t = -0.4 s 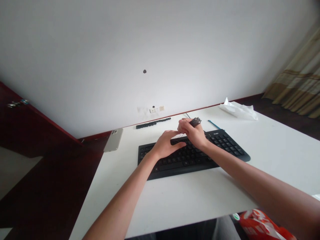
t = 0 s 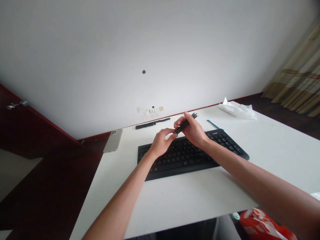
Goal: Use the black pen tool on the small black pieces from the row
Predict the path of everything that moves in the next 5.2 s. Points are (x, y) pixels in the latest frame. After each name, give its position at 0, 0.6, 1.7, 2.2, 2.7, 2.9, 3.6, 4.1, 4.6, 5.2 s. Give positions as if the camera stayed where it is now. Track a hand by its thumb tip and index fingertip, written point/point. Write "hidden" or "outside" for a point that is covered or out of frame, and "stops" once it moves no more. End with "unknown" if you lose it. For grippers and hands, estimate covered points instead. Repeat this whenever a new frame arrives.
black pen-shaped tool with brush tip: (185, 124) (155, 116) (144, 117) stops
small black keycap: hidden hidden (181, 131) (173, 138) (169, 135) (164, 132) (162, 129) stops
left hand: (177, 134)/(178, 133) (153, 127)/(156, 125) (142, 127)/(142, 126) stops
right hand: (186, 111)/(180, 125) (172, 140)/(172, 131) (182, 133)/(184, 132) (179, 132)/(181, 133) (169, 135)/(170, 135) (165, 132)/(165, 132) (164, 125)/(162, 126) (165, 128)/(162, 129) (161, 126)/(159, 128) (163, 124)/(161, 125)

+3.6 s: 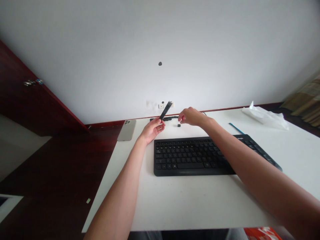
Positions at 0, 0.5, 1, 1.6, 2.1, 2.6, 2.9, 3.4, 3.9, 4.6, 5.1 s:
black pen-shaped tool with brush tip: (166, 111) (165, 111) (166, 111) (166, 111) (166, 111) (166, 111) (166, 111) (166, 112) (166, 111) (168, 110) (209, 124)
small black keycap: (179, 125) (177, 125) (177, 125) (178, 125) (177, 125) (177, 126) (176, 125) (176, 121) (172, 119) hidden hidden
left hand: (162, 121)/(162, 119) (161, 121)/(162, 119) (162, 121)/(162, 119) (162, 121)/(162, 119) (161, 121)/(161, 119) (162, 121)/(162, 119) (162, 121)/(162, 119) (162, 121)/(162, 119) (162, 121)/(162, 120) (163, 119)/(164, 119) (200, 133)/(198, 132)
right hand: (182, 122)/(179, 122) (183, 125)/(179, 125) (178, 123)/(176, 124) (181, 120)/(178, 122) (182, 124)/(177, 123) (180, 124)/(178, 124) (179, 125)/(178, 125) (179, 125)/(176, 121) (180, 125)/(173, 118) (204, 126)/(204, 127) (205, 127)/(196, 124)

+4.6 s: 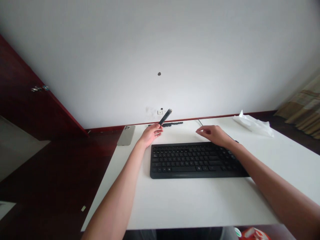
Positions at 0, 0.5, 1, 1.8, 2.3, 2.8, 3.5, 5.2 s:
black pen-shaped tool with brush tip: (165, 117) (200, 130) (207, 125) (201, 129) (202, 129) (206, 128) (202, 130) (207, 148)
left hand: (160, 125)/(161, 125) (192, 138)/(191, 137) (192, 147)/(191, 152) (190, 147)/(192, 150) (190, 152)/(195, 150) (189, 150)/(192, 150) (206, 162)/(193, 150) (193, 150)/(198, 148)
right hand: (198, 132)/(198, 133) (196, 133)/(190, 130) (205, 121)/(202, 127) (197, 129)/(196, 136) (197, 127)/(199, 132) (200, 127)/(203, 130) (196, 128)/(199, 132) (190, 144)/(199, 153)

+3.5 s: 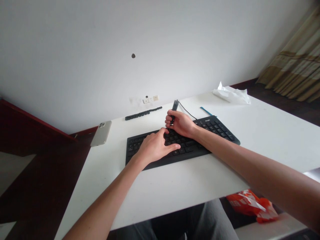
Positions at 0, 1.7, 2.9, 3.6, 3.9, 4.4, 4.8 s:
black pen-shaped tool with brush tip: (174, 113) (176, 132) (175, 114) (131, 108) (135, 110) (125, 111) (126, 111)
small black keycap: hidden hidden hidden (165, 128) (165, 127) (171, 123) (171, 122)
left hand: (180, 146)/(169, 135) (170, 136)/(175, 132) (167, 124)/(168, 118) (135, 113)/(139, 118) (135, 116)/(140, 120) (131, 117)/(135, 117) (131, 117)/(135, 117)
right hand: (167, 112)/(172, 116) (158, 132)/(170, 139) (167, 111)/(162, 114) (168, 122)/(165, 123) (166, 126)/(165, 129) (169, 121)/(170, 122) (171, 117)/(171, 119)

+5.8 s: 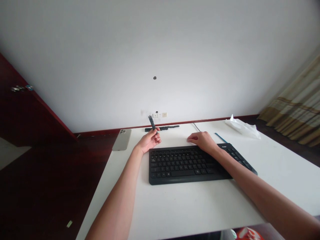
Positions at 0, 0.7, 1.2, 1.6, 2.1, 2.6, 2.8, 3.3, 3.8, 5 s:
black pen-shaped tool with brush tip: (153, 124) (152, 124) (152, 124) (152, 125) (152, 125) (153, 125) (151, 124) (189, 133) (207, 128) (200, 133)
small black keycap: (188, 141) (189, 139) (178, 135) (170, 130) (169, 128) hidden hidden hidden hidden hidden
left hand: (157, 130)/(158, 130) (148, 123)/(152, 134) (149, 123)/(151, 135) (149, 123)/(152, 135) (150, 123)/(152, 136) (149, 123)/(153, 135) (148, 123)/(152, 135) (184, 138)/(179, 145) (193, 153)/(193, 152) (193, 155)/(193, 155)
right hand: (189, 140)/(188, 141) (192, 140)/(190, 140) (181, 135)/(178, 136) (173, 130)/(171, 130) (172, 129)/(169, 129) (190, 137)/(189, 137) (194, 135)/(193, 136) (190, 140)/(185, 134) (209, 121)/(205, 125) (196, 129)/(198, 136)

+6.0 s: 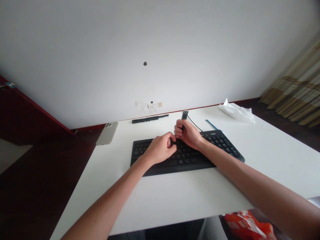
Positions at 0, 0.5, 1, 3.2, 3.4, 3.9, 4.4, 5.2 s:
black pen-shaped tool with brush tip: (183, 121) (185, 123) (189, 128) (187, 138) (188, 137) (206, 130) (192, 118) (137, 111)
left hand: (175, 146)/(176, 143) (174, 145)/(176, 144) (174, 144)/(176, 146) (182, 143)/(189, 140) (181, 142)/(187, 139) (188, 140)/(193, 141) (186, 134)/(187, 129) (136, 119)/(141, 117)
right hand: (177, 122)/(182, 127) (175, 127)/(185, 132) (176, 133)/(185, 137) (173, 132)/(180, 143) (173, 131)/(181, 143) (191, 120)/(197, 135) (186, 117)/(184, 124) (178, 138)/(176, 137)

